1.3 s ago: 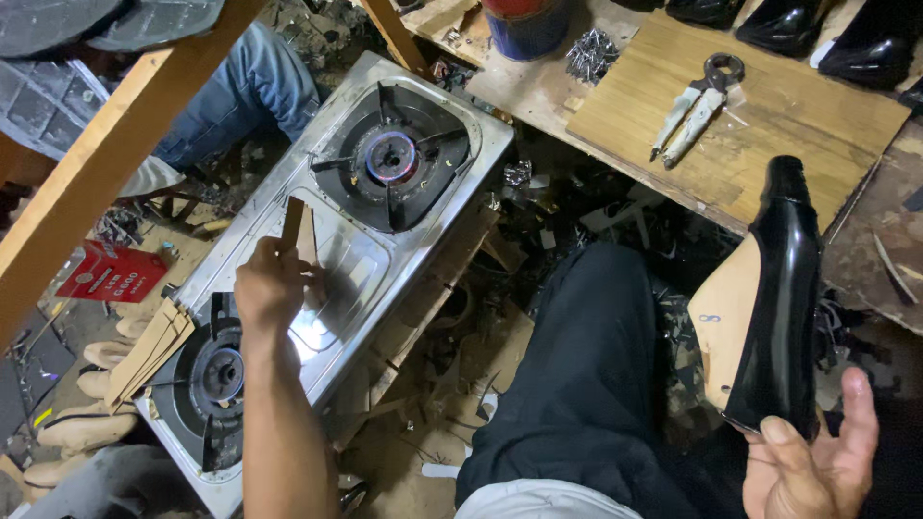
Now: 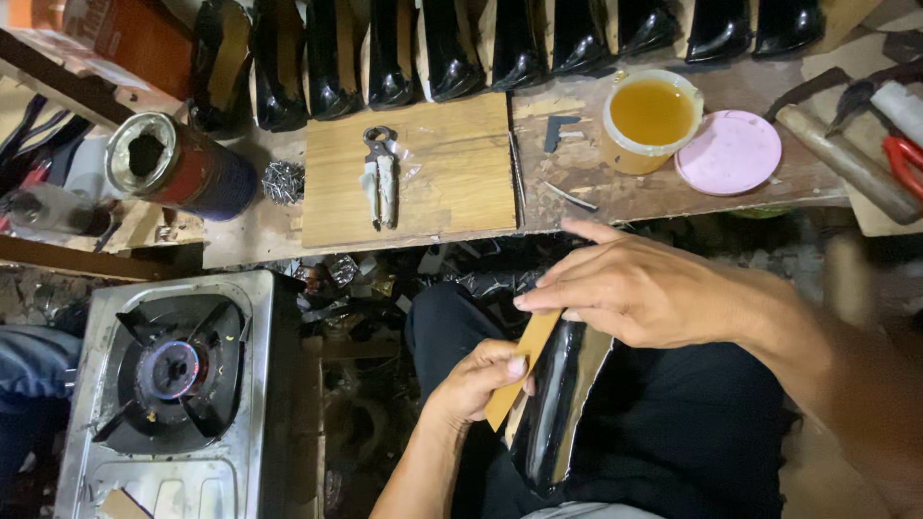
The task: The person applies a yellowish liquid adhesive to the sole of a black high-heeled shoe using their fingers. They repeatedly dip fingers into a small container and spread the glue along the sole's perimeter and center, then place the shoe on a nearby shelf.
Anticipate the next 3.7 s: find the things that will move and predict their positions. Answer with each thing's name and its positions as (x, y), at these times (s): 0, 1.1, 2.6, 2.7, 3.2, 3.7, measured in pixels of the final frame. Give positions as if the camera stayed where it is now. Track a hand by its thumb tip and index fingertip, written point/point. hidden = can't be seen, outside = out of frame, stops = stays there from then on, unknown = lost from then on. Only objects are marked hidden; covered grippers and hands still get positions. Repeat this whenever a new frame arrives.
glossy black shoe on a wooden last: (560, 392) (547, 362) (560, 337) (555, 337) (528, 344) (531, 335)
tan cardboard strip: (524, 363) (552, 376) (566, 345) (557, 344) (529, 347) (532, 341)
left hand: (520, 363)/(529, 383) (517, 335)/(540, 321) (517, 327)/(530, 310) (513, 321)/(532, 308) (481, 325)/(517, 294) (480, 317)/(523, 286)
right hand: (568, 317)/(525, 304) (602, 310)/(570, 245) (557, 384)/(640, 294) (555, 393)/(623, 287) (609, 171)/(642, 115) (634, 157)/(655, 131)

